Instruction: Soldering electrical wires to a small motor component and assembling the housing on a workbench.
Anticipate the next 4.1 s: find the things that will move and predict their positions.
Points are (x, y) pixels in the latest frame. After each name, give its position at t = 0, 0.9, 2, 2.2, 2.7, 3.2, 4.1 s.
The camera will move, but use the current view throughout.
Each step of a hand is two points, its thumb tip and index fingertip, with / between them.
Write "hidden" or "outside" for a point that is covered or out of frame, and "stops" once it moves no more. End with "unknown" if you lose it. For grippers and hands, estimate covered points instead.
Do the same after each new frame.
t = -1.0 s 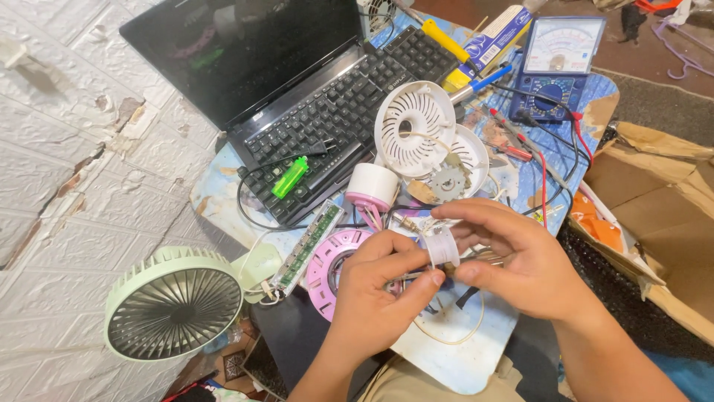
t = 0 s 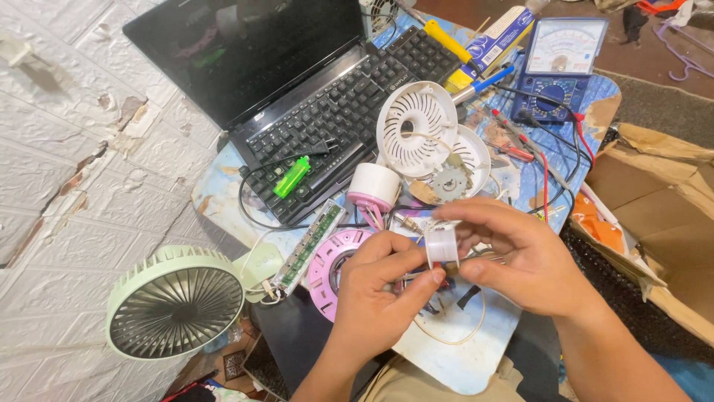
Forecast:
small white plastic spool with wire: (442, 247) (438, 248) (440, 236) stops
left hand: (438, 274)/(441, 262) (441, 268)/(439, 267) (439, 263)/(439, 267) (436, 255)/(440, 269) (438, 258)/(439, 259) (439, 258)/(441, 255) (442, 261)/(425, 236)
right hand: (465, 266)/(441, 216) (456, 273)/(442, 223) (457, 252)/(443, 213) (452, 265)/(441, 220) stops

